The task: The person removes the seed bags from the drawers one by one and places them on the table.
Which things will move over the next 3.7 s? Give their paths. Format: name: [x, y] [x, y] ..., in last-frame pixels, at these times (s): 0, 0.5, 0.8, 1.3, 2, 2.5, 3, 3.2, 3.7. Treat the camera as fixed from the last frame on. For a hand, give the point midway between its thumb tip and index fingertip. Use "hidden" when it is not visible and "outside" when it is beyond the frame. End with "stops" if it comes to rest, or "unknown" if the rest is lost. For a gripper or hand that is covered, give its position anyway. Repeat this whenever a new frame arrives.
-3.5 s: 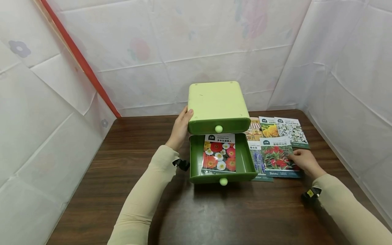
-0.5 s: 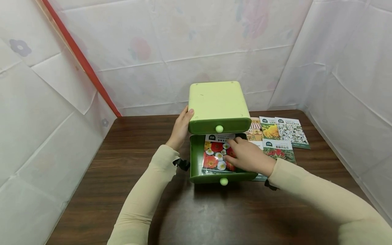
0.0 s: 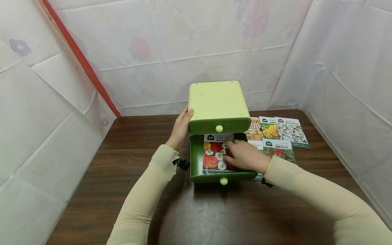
seed packet with red and white poppies: [219, 154] [218, 154] [215, 154] [210, 155] [211, 153] [212, 153] [217, 152] [220, 153] hidden
right hand: [219, 151] [218, 149] [216, 144] [219, 140] [215, 147] [215, 149] [220, 145] [222, 146] unknown

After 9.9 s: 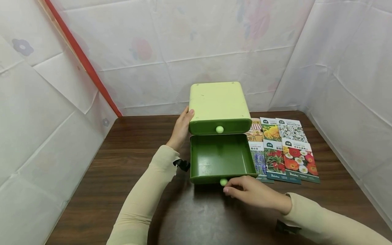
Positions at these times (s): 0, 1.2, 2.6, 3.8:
green drawer with round knob: [223, 161] [223, 161] [221, 150] hidden
right hand: [219, 194] [217, 183] [213, 160] unknown

